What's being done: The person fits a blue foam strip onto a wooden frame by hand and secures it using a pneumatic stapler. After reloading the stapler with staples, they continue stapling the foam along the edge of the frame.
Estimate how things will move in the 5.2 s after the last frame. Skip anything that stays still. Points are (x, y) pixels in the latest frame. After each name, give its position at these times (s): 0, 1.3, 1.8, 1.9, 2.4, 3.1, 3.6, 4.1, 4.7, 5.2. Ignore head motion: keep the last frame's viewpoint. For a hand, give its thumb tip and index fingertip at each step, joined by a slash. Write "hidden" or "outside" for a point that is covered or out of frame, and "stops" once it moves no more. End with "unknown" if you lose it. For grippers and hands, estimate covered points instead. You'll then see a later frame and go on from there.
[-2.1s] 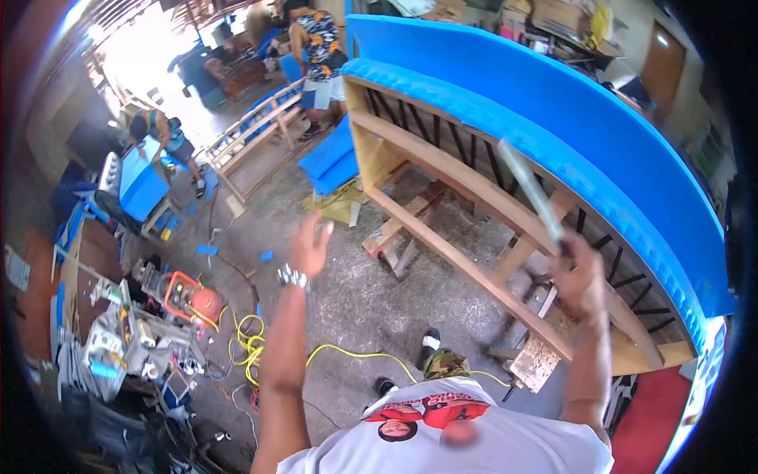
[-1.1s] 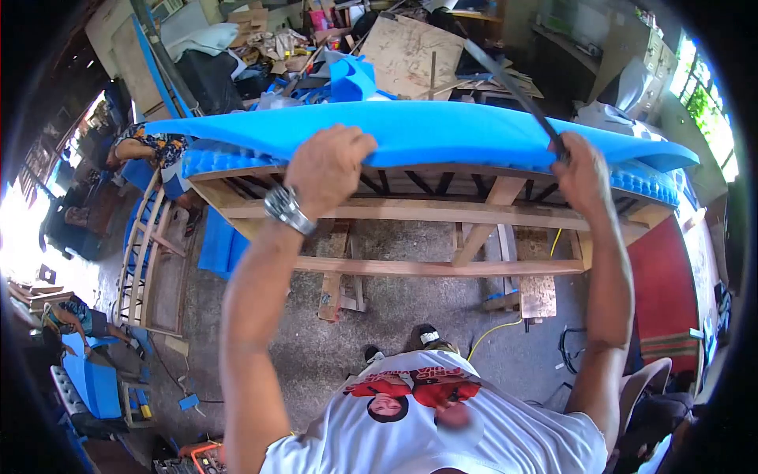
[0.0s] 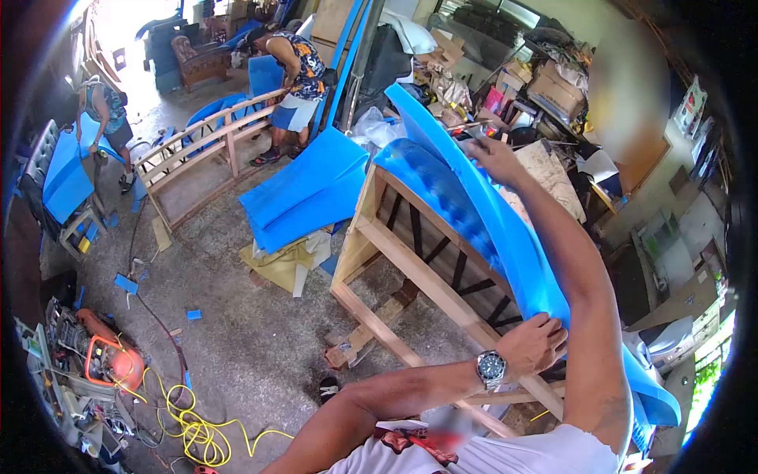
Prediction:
long knife: (464, 134) (359, 145) (363, 147) (368, 153) (382, 163) (449, 216) (462, 228) (536, 273) (517, 276) (560, 317)
large blue foam sheet: (515, 243) (478, 232) (484, 251) (491, 258) (464, 203) (467, 194) stops
narrow blue foam strip: hidden hidden hidden hidden (366, 166) (393, 191) (401, 200) (434, 224) (439, 232) (442, 260)
left hand: (546, 356)/(555, 344) (356, 154)/(356, 157) (356, 152)/(356, 157) (356, 154)/(356, 158) (348, 158)/(348, 162) (349, 186)/(353, 198) (405, 193)/(404, 209) (414, 210)/(415, 228) (461, 234)/(455, 249) (426, 245)/(422, 259)
right hand: (466, 150)/(470, 144) (409, 174)/(392, 149) (412, 178)/(391, 154) (419, 184)/(398, 159) (435, 192)/(412, 170) (489, 243)/(465, 217) (498, 252)/(475, 228) (558, 290)/(537, 266) (544, 295)/(527, 272) (584, 333)/(570, 316)

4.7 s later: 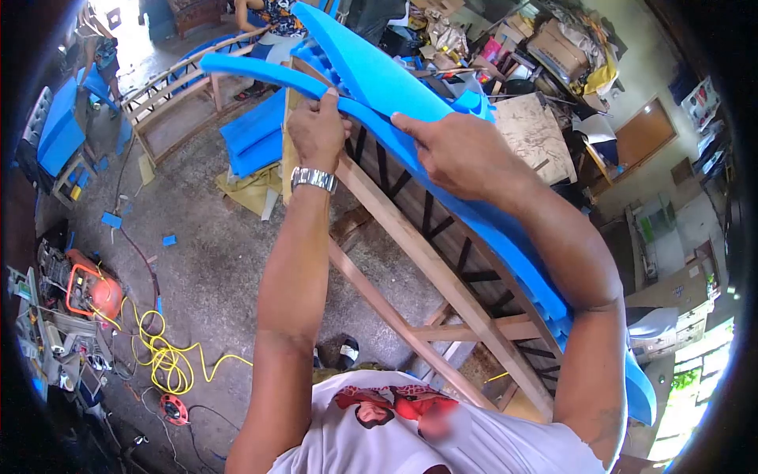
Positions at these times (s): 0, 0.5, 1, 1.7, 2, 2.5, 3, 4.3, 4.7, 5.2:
long knife: (386, 120) (453, 179) (492, 225) (477, 215) (538, 286) (557, 300) (579, 335) (595, 377) (585, 385) (594, 392)
narrow blue foam strip: (310, 87) (326, 123) (351, 147) (347, 142) (397, 202) (477, 250) (456, 259) (518, 327) (545, 373) (550, 369)
left hand: (333, 87)/(335, 108) (302, 102)/(305, 120) (309, 139)/(327, 157) (407, 170)/(403, 186) (373, 181)/(376, 197) (509, 253)/(499, 261) (456, 248)/(452, 257) (534, 322)/(525, 328) (569, 370)/(554, 373) (564, 368)/(554, 374)
right hand: (427, 147)/(406, 122) (498, 214)/(474, 184) (534, 265)/(513, 233) (516, 249)/(491, 218) (570, 316)/(552, 290) (581, 323)/(565, 299) (601, 354)/(589, 336) (607, 389)/(601, 375) (591, 400)/(587, 384) (601, 402)/(597, 391)

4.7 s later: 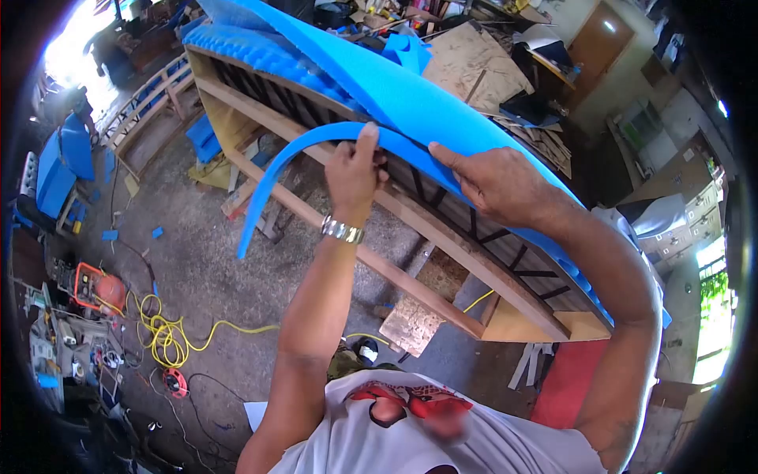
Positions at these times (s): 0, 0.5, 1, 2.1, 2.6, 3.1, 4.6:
long knife: (422, 146) (447, 154) (504, 209) (506, 201) (554, 254) (565, 262) (613, 321)
narrow blue foam strip: (326, 132) (332, 126) (388, 182) (372, 181) (375, 203) (389, 224) (547, 298)
left hand: (367, 124)/(375, 149) (364, 127)/(370, 148) (433, 166)/(442, 191) (440, 173)/(439, 187) (399, 199)/(406, 211) (382, 219)/(391, 230) (547, 299)/(545, 304)
right hand: (463, 176)/(437, 151) (489, 177)/(458, 154) (539, 239)/(517, 209) (546, 224)/(522, 200) (583, 277)/(568, 255) (592, 286)/(578, 264) (627, 331)/(620, 318)

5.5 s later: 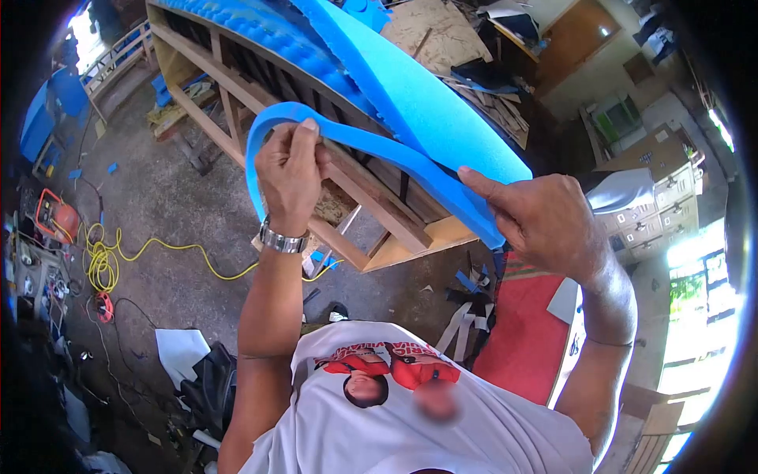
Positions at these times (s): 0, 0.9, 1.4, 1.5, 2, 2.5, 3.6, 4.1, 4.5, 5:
long knife: (450, 172) (487, 200) (530, 261) (534, 279) (471, 334) (535, 373) (501, 333) (515, 304) (526, 278) (525, 344)
narrow blue foam strip: (290, 113) (293, 159) (286, 206) (278, 223) (298, 352) (511, 334) (621, 154) (620, 178) (557, 186) (535, 107)
left hand: (310, 119)/(319, 142) (283, 158)/(294, 177) (279, 203)/(284, 222) (275, 225)/(278, 244) (302, 348)/(297, 355) (521, 353)/(514, 357) (623, 156)/(617, 153) (617, 196)/(615, 193) (554, 188)/(552, 190) (532, 92)/(530, 90)
right hand: (493, 205)/(467, 174) (533, 248)/(511, 208) (564, 305)/(552, 268) (557, 315)/(551, 282) (472, 365)/(469, 358) (521, 385)/(521, 381) (496, 341)/(494, 342) (524, 301)/(519, 301) (527, 282)/(524, 282) (520, 335)/(516, 342)

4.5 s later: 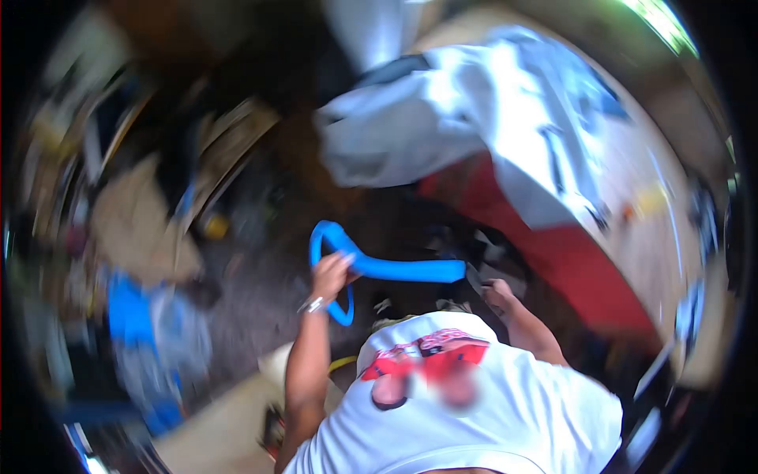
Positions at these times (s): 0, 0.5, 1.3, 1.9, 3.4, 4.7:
long knife: (476, 281) (555, 336) (508, 368) (469, 388) hidden hidden
narrow blue foam strip: (338, 241) (186, 224) (205, 270) stops
left hand: (340, 258)/(344, 261) (161, 249)/(159, 247) (430, 383)/(427, 378) (498, 472)/(497, 470) unknown
right hand: (483, 288)/(481, 284) (542, 348)/(546, 346) (560, 264)/(561, 255) (482, 387)/(477, 378) outside outside

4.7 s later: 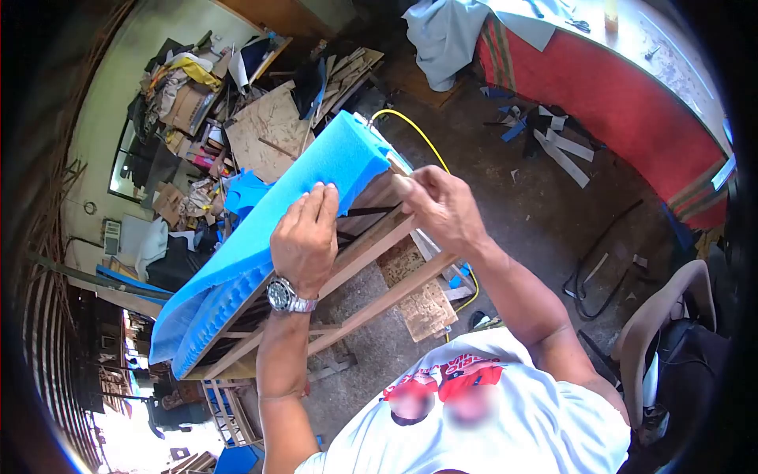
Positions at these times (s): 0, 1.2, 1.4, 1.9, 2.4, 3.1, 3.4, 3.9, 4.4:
large blue foam sheet: (267, 231) (290, 227) (280, 217) (303, 223) (295, 233) (297, 221) (283, 213) (260, 228) (253, 233)
orange pneumatic stapler: (356, 140) (356, 140) (356, 140) (356, 140) (348, 152) (439, 119) (512, 192) (448, 252) (429, 235)
left hand: (325, 217)/(331, 186) (349, 141)/(341, 109) (371, 165)/(347, 111) (378, 166)/(347, 113) (355, 133)/(352, 109) (357, 161)/(358, 125) (363, 167)/(370, 134) (382, 168)/(383, 133) (349, 136)/(338, 119)
right hand: (401, 184)/(407, 195) (439, 191)/(437, 198) (453, 207)/(452, 213) (429, 124)/(428, 124) (363, 147)/(352, 147) (441, 136)/(448, 133) (500, 218)/(503, 205) (445, 274)/(451, 232) (434, 266)/(440, 219)

